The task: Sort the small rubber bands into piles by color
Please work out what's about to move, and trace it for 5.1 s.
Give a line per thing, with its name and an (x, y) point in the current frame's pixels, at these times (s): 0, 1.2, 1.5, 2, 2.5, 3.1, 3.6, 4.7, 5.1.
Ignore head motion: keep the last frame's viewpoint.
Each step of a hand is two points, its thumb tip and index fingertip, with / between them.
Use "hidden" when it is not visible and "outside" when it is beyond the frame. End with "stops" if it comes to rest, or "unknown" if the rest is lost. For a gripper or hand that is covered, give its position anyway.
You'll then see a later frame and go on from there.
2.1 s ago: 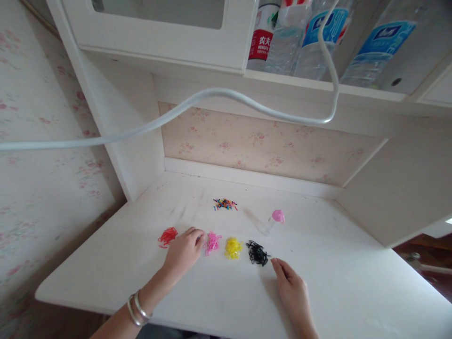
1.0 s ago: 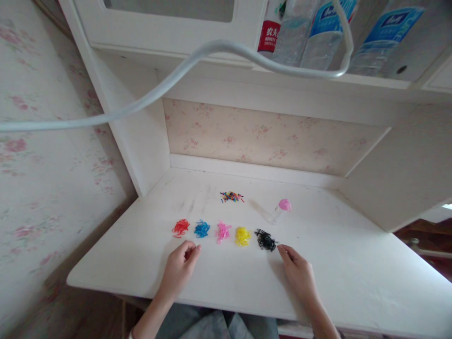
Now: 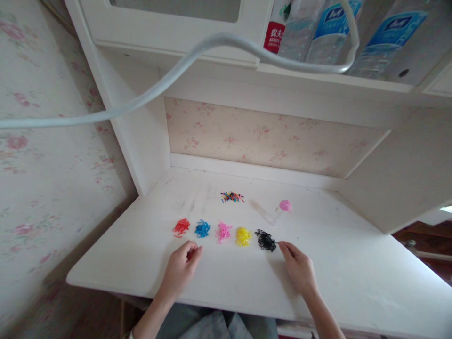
small red rubber band: hidden (225, 201) (186, 220) hidden hidden hidden hidden hidden hidden
left hand: (201, 249)/(196, 259) (199, 244)/(194, 255) (199, 245)/(195, 256) (199, 245)/(194, 255) (204, 248)/(198, 259) (205, 249)/(201, 259) (207, 249)/(201, 260) (231, 207)/(228, 208) (229, 199)/(226, 200)
right hand: (281, 244)/(278, 245) (226, 204)/(225, 206) (188, 220)/(185, 222) (204, 214)/(202, 220) (256, 254)/(252, 254) (254, 255)/(249, 255) (255, 256)/(250, 256) (253, 254)/(247, 257) (253, 252)/(247, 257)

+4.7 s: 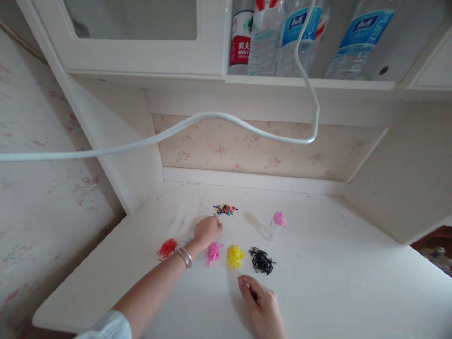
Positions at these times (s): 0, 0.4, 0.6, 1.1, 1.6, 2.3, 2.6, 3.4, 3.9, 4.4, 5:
small blue rubber band: (218, 216) (218, 216) (218, 216) (218, 216) (215, 213) (185, 246) (182, 246) hidden hidden hidden hidden
left hand: (221, 223)/(219, 223) (221, 214)/(218, 214) (221, 217)/(216, 216) (208, 217)/(205, 218) (216, 217)/(212, 215) (186, 248)/(188, 250) (185, 248)/(188, 249) (165, 270)/(167, 268) (164, 273)/(162, 272) stops
right hand: (241, 281)/(237, 283) (242, 277)/(238, 283) (241, 278)/(237, 282) (241, 279)/(237, 283) (242, 279)/(237, 280) (240, 283)/(236, 286) (239, 286)/(235, 289) (242, 266)/(239, 264) (230, 218)/(232, 217) (231, 216)/(235, 213) (232, 217)/(235, 216)

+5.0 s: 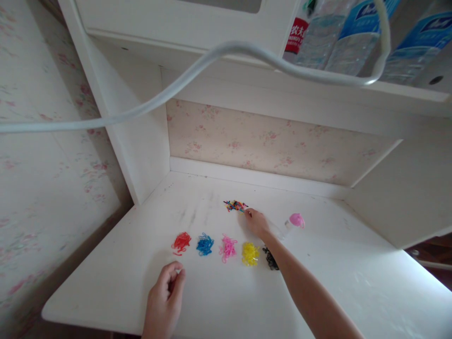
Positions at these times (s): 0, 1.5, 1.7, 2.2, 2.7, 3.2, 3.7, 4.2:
small yellow rubber band: (245, 211) (253, 226) (254, 247) hidden hidden hidden hidden hidden
small blue rubber band: hidden (244, 214) (244, 214) (244, 214) (247, 213) (213, 221) (206, 240) hidden
left hand: (185, 272)/(182, 270) (187, 274)/(184, 273) (189, 273)/(186, 273) (225, 254)/(224, 254) (249, 217)/(244, 213) (215, 226)/(211, 226) (206, 245)/(206, 245) (192, 266)/(192, 275)
right hand: (244, 215)/(246, 213) (256, 228)/(253, 232) (259, 248)/(257, 257) (295, 286)/(288, 287) (301, 283)/(292, 283) (300, 289)/(293, 286) (295, 286)/(290, 284) (293, 284)/(289, 282)

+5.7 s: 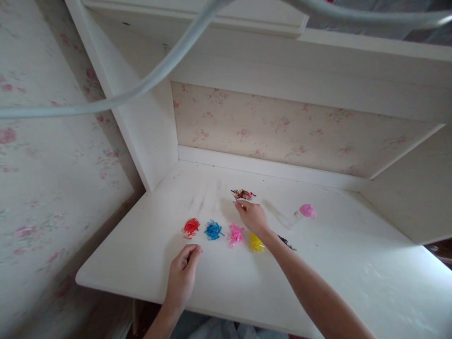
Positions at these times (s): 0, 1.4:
left hand: (201, 249)/(201, 256) (241, 221)/(240, 223)
right hand: (238, 203)/(235, 204) (305, 270)/(312, 290)

